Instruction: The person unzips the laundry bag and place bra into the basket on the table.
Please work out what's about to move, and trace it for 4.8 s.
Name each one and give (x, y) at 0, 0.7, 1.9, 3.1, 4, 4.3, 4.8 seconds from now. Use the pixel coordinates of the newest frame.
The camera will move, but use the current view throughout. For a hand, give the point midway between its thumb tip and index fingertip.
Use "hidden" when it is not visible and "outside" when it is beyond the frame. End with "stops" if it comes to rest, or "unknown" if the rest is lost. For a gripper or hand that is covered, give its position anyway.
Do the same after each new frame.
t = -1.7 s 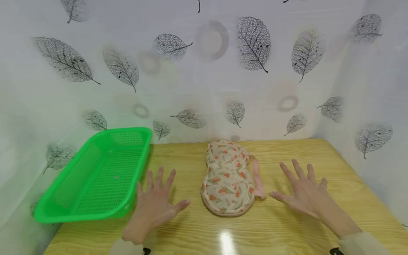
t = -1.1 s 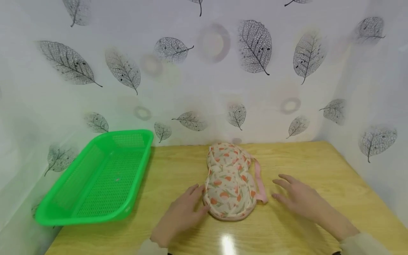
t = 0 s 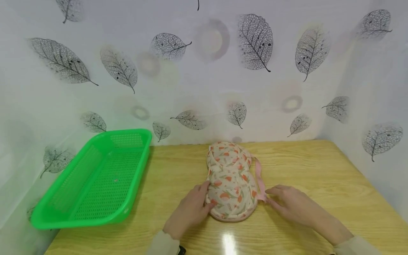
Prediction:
pink floral laundry bag: (231, 181) (228, 180) (229, 181) (231, 190) stops
left hand: (212, 193) (202, 191) (202, 192) (225, 198) (227, 203) stops
right hand: (266, 198) (264, 201) (262, 199) (261, 190) (235, 158) (222, 156) (209, 154)

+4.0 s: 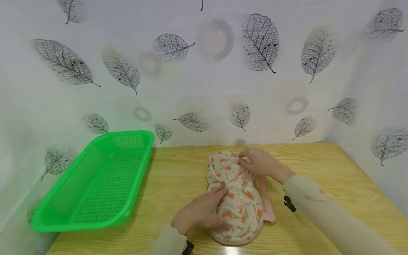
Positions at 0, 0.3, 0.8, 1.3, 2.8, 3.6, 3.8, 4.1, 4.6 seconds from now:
left hand: (230, 207) (230, 207) (230, 207) (230, 207) (230, 208) (229, 200) (225, 188) (223, 180) (219, 183)
right hand: (238, 161) (225, 158) (211, 157) (208, 159) (210, 159) (211, 158) stops

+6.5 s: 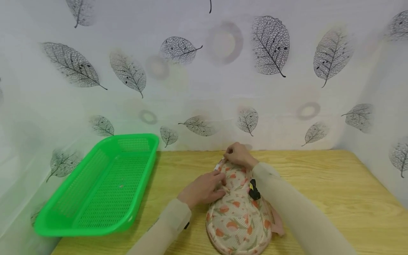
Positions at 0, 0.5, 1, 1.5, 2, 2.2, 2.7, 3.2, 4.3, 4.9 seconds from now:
left hand: (224, 190) (226, 190) (229, 187) stops

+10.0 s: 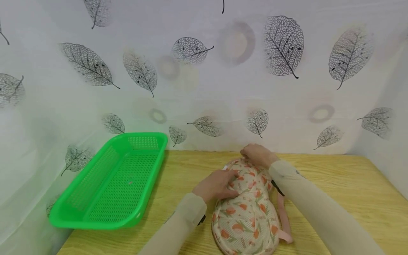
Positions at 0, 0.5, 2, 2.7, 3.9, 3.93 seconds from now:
right hand: (245, 161) (245, 161) (249, 160) (253, 160) stops

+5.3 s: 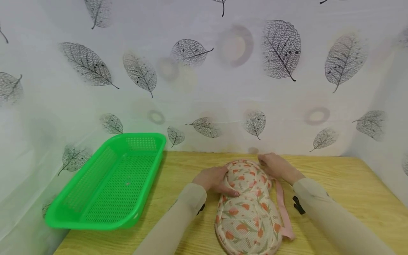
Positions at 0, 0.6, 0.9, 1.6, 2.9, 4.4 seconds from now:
left hand: (234, 180) (234, 180) (234, 180) (234, 180) (253, 185) (253, 184)

